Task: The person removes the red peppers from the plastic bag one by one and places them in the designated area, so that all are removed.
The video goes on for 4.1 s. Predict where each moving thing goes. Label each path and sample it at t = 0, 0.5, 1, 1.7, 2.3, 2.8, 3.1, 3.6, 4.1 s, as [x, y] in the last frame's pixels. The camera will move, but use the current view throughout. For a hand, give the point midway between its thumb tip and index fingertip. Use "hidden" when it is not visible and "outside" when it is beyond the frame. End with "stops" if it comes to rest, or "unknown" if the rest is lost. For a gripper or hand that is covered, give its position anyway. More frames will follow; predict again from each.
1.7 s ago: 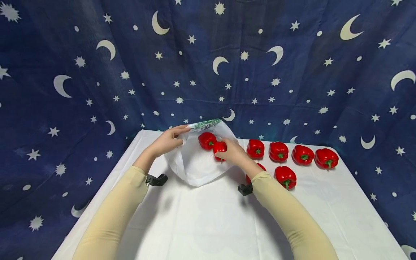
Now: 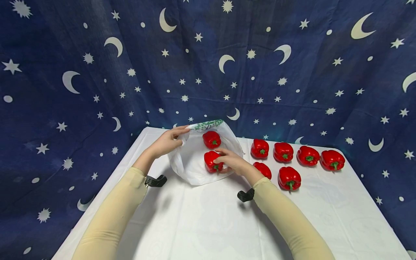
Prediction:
red bell pepper: [213, 162] [213, 162] [217, 160] [269, 154] [312, 164] [318, 175] [321, 179] stops
right hand: [215, 156] [214, 156] [219, 155] [275, 149] [319, 159] [324, 169] [327, 173] [326, 175] [326, 177]

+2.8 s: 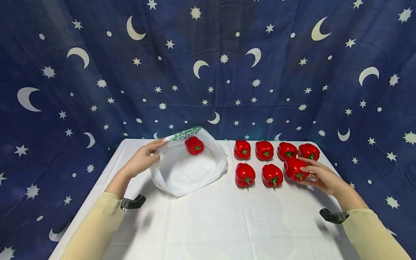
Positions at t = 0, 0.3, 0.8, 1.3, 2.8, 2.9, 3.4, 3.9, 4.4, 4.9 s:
white plastic bag with green print: [188, 164] [188, 164] [189, 163] [189, 163] [188, 162] [188, 162] [188, 160] [187, 157] stops
left hand: [164, 149] [164, 150] [163, 149] [164, 149] [165, 146] [166, 146] [167, 141] [167, 134] stops
right hand: [301, 163] [304, 167] [304, 169] [304, 170] [302, 154] [293, 154] [249, 160] [214, 161] [198, 149] [197, 142]

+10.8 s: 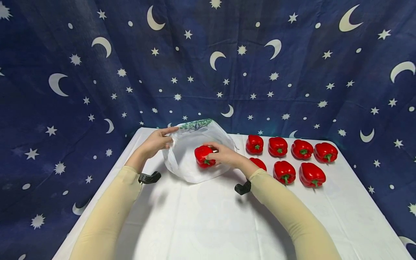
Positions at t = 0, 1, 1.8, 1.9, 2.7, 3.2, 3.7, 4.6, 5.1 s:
red bell pepper: [205, 156] [229, 151] [258, 152] [262, 152] [300, 156] [328, 156] [342, 166] [340, 174] [340, 176]
right hand: [205, 151] [231, 147] [262, 148] [267, 148] [307, 150] [338, 151] [352, 159] [347, 167] [347, 169]

